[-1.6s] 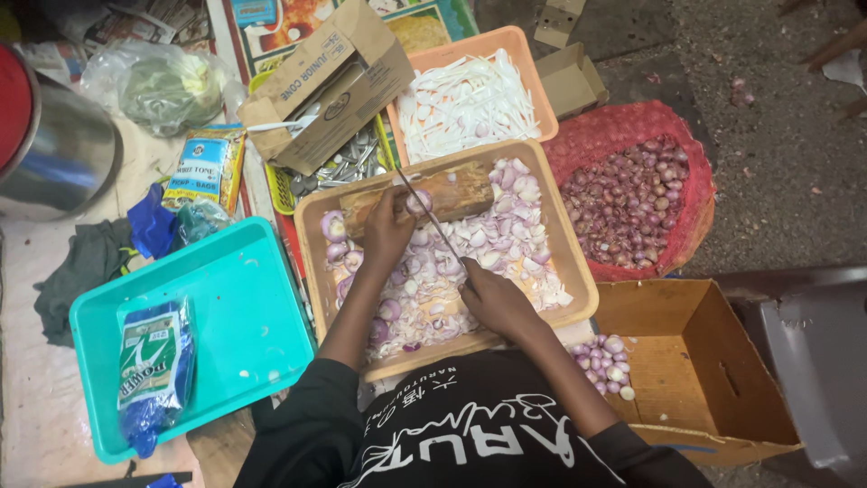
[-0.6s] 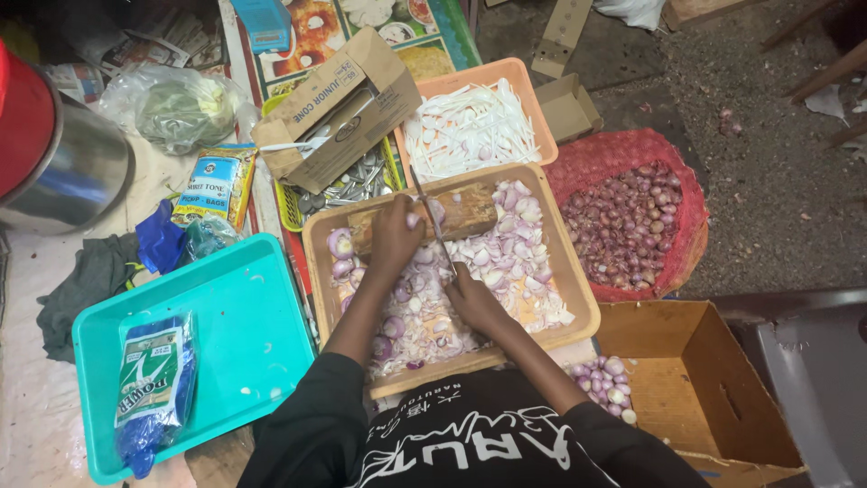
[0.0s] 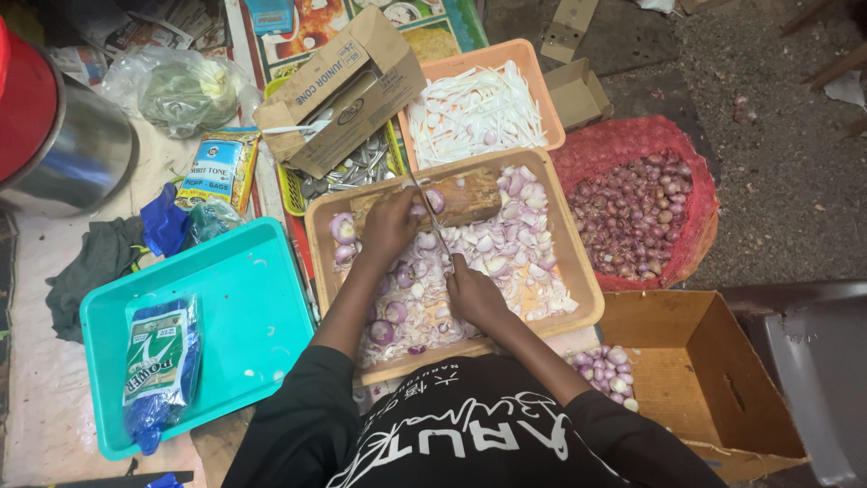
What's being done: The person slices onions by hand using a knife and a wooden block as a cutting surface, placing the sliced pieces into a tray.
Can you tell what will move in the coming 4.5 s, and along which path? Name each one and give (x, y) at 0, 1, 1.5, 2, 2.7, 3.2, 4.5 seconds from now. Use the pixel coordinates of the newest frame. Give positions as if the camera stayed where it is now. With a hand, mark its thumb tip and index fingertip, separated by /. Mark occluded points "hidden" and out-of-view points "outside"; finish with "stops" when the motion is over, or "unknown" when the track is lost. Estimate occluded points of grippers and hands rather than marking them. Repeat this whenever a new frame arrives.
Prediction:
left hand: (414, 216)/(417, 192) (419, 212)/(417, 211) (416, 215)/(415, 210) (414, 213)/(414, 206) (413, 218)/(413, 212) stops
right hand: (449, 276)/(457, 266) (441, 268)/(449, 257) (439, 265)/(447, 256) (435, 265)/(443, 254) stops

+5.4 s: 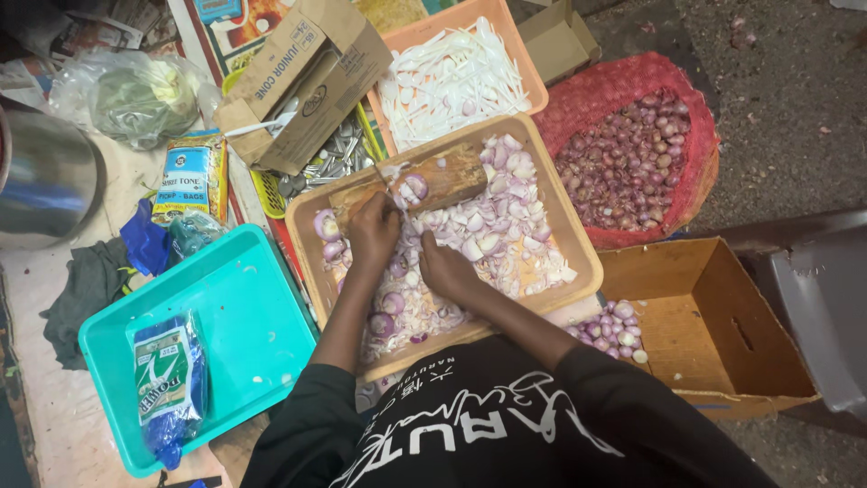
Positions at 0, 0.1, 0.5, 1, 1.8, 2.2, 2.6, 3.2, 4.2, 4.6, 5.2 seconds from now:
long kitchen knife: (408, 214) (405, 208) (405, 210) (404, 213) (402, 213) (400, 215) (398, 215) (398, 217) (398, 220) (397, 219) (452, 187)
left hand: (392, 209)/(391, 208) (392, 211)/(391, 210) (389, 209)/(388, 207) (391, 211)/(390, 208) (388, 213)/(387, 210) (389, 214)/(388, 211) (386, 213)/(384, 212) (385, 217)/(383, 215) (384, 214)/(382, 211) (384, 215)/(383, 214) (406, 192)/(400, 161)
right hand: (420, 252)/(427, 236) (419, 251)/(427, 238) (419, 250)/(426, 236) (414, 245)/(422, 234) (416, 250)/(424, 241) (416, 249)/(424, 239) (411, 247)/(419, 236) (412, 249)/(419, 238) (411, 251)/(417, 238) (408, 249)/(415, 237) (455, 239)/(462, 232)

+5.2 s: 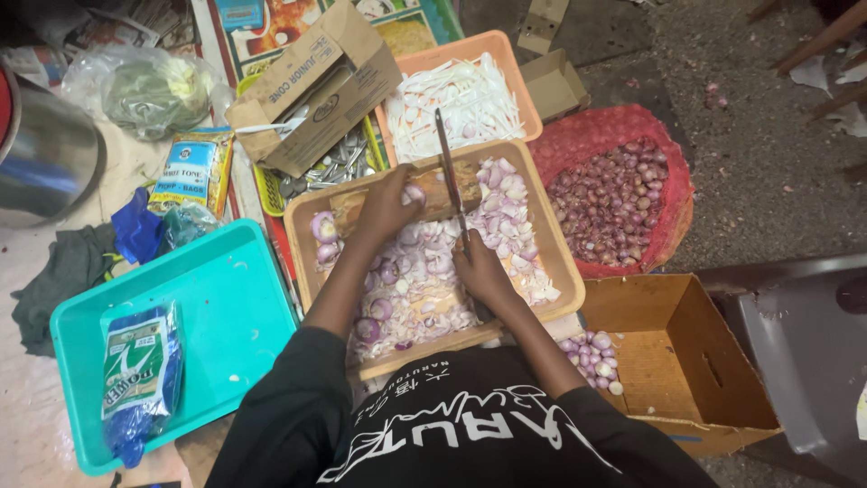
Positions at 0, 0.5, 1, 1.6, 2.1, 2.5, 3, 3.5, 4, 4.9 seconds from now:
long kitchen knife: (457, 201) (405, 250) (490, 218) (464, 220) (424, 222) (419, 217) stops
peeled red onion half: (413, 197) (351, 171) (391, 198) (401, 197) stops
left hand: (412, 201)/(409, 172) (371, 171)/(346, 154) (402, 198)/(382, 170) (405, 202)/(405, 183) (409, 199)/(405, 200) (409, 202)/(405, 201) (407, 202)/(405, 202) stops
right hand: (455, 250)/(462, 244) (418, 280)/(421, 277) (476, 252)/(481, 250) (460, 253)/(471, 240) (432, 256)/(439, 245) (426, 251)/(434, 242) (425, 245)/(433, 238) stops

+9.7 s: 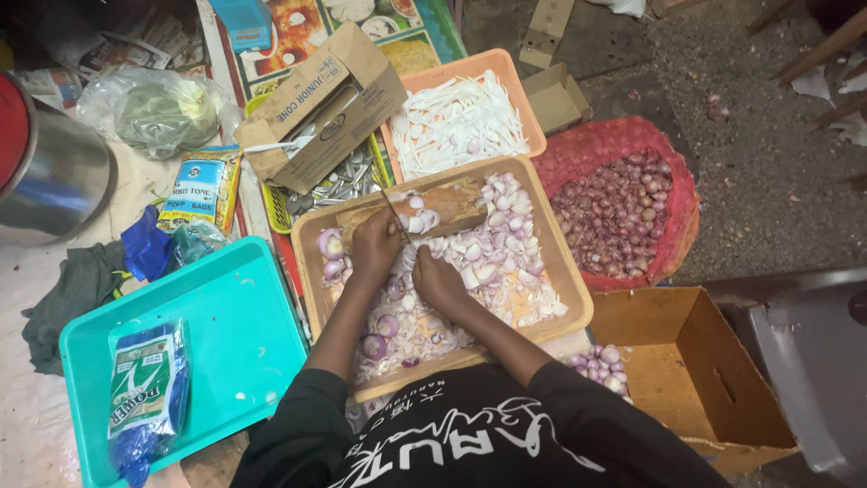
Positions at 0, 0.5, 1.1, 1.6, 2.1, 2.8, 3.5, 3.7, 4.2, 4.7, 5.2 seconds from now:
long kitchen knife: (406, 236) (405, 240) (405, 238) (406, 238) (405, 240) (402, 241) (401, 241) (399, 241) (393, 256) (481, 248) (466, 247)
left hand: (392, 226)/(392, 226) (391, 224)/(390, 223) (391, 227)/(390, 227) (390, 226)/(387, 226) (388, 230)/(386, 229) (387, 231)/(385, 230) (386, 230)/(381, 232) (384, 228)/(381, 231) (343, 244)/(338, 236) (332, 257)/(327, 224) (340, 257)/(326, 227)
right hand: (417, 262)/(423, 256) (416, 264)/(423, 259) (417, 265)/(424, 257) (416, 265)/(424, 261) (414, 266)/(421, 260) (413, 270)/(420, 263) (409, 268)/(415, 260) (407, 266)/(415, 259) (409, 295)/(413, 283) (471, 280)/(474, 281) (461, 280)/(465, 280)

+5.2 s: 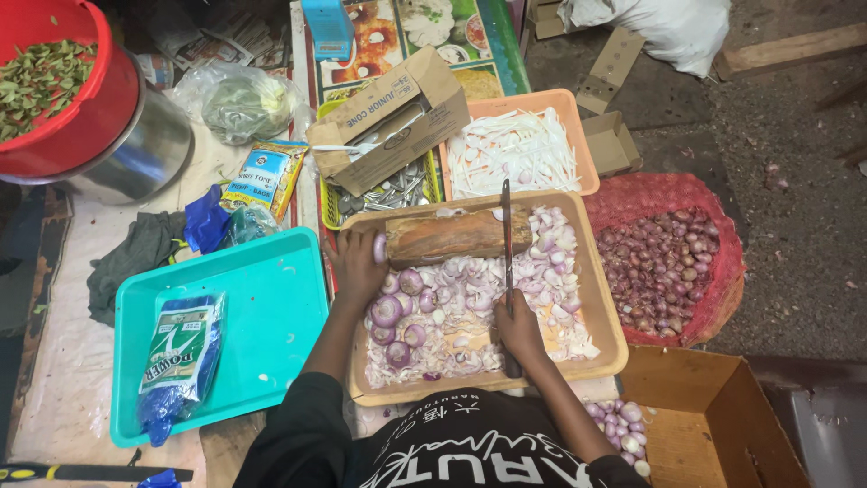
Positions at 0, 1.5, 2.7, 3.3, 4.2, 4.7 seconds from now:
long kitchen knife: (508, 271) (635, 307) (478, 270) (466, 252) (459, 256) (457, 254)
large peeled red onion: (378, 248) (449, 229) (462, 233) (456, 232) (444, 240) (442, 237)
left hand: (383, 260)/(376, 229) (456, 244)/(435, 206) (457, 252)/(445, 203) (460, 250)/(449, 214) (444, 244)/(448, 220) (444, 240)/(445, 230)
right hand: (498, 303)/(501, 303) (611, 344)/(611, 321) (482, 310)/(492, 295) (465, 288)/(471, 277) (463, 290)/(471, 284) (462, 288)/(470, 274)

